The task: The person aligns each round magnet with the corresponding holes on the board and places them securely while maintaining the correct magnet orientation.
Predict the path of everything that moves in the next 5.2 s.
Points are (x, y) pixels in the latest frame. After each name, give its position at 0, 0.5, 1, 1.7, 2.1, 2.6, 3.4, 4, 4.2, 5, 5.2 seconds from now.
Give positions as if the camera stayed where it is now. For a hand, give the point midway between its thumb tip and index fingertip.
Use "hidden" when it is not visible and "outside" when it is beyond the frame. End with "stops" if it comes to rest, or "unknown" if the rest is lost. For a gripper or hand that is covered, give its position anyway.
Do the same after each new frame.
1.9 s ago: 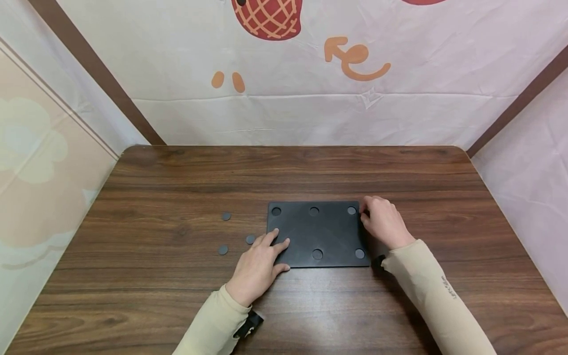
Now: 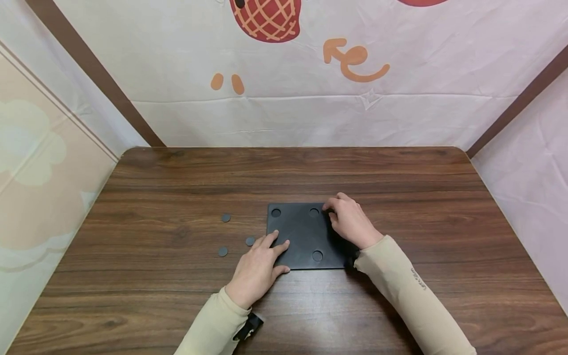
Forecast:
right hand: (315, 211) (307, 209) (302, 208) (302, 208) (302, 209) (305, 212) (304, 219) (303, 225) (304, 228) (312, 234) (316, 235)

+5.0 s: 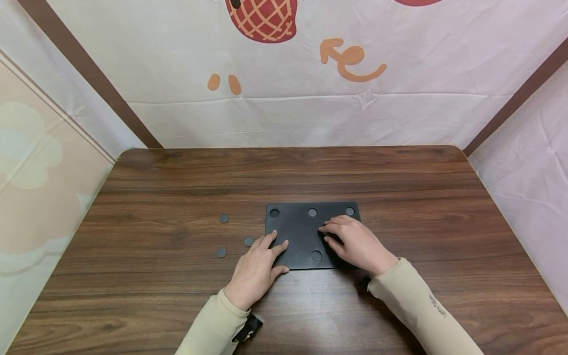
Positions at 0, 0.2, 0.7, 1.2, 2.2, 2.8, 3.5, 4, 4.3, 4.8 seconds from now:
left hand: (277, 255) (277, 255) (277, 256) (277, 255) (277, 255) (277, 256) (277, 255) (270, 249) (256, 240) (245, 238)
right hand: (310, 234) (315, 235) (323, 241) (328, 244) (336, 252) stops

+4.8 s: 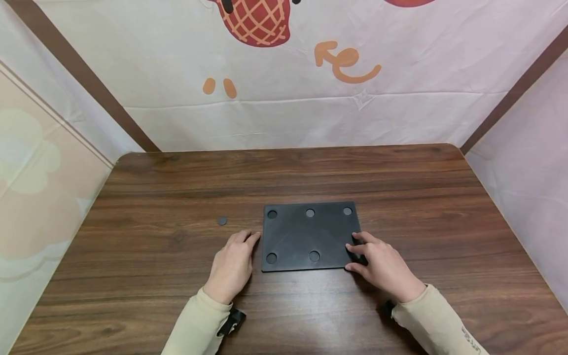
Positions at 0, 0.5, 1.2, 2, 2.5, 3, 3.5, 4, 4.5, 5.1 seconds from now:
left hand: (243, 241) (240, 244) (240, 244) (238, 244) (238, 243) (239, 244) (247, 244) (256, 246) (264, 247) (274, 247)

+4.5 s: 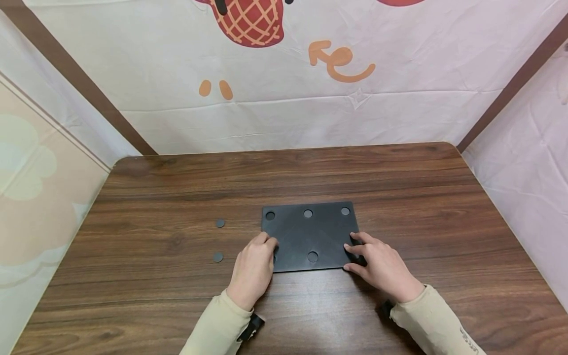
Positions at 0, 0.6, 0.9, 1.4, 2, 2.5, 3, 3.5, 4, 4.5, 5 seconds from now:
left hand: (263, 247) (272, 246) (275, 247) (282, 249) (292, 254) (298, 255) (303, 256) (305, 257) (305, 257) (304, 260) (298, 266)

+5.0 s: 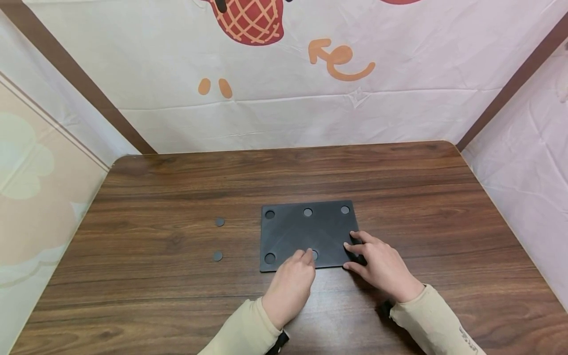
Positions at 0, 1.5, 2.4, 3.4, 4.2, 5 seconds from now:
left hand: (298, 265) (300, 262) (274, 255) (248, 255) (225, 257) (214, 256)

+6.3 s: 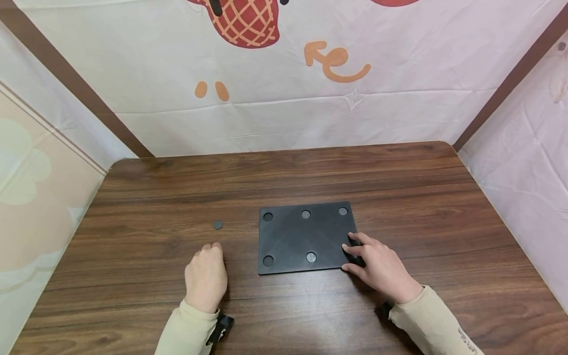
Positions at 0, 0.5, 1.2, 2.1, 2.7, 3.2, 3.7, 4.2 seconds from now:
left hand: (205, 258) (205, 258) (217, 252) (232, 254) (245, 254) (253, 256) (257, 257) (258, 260)

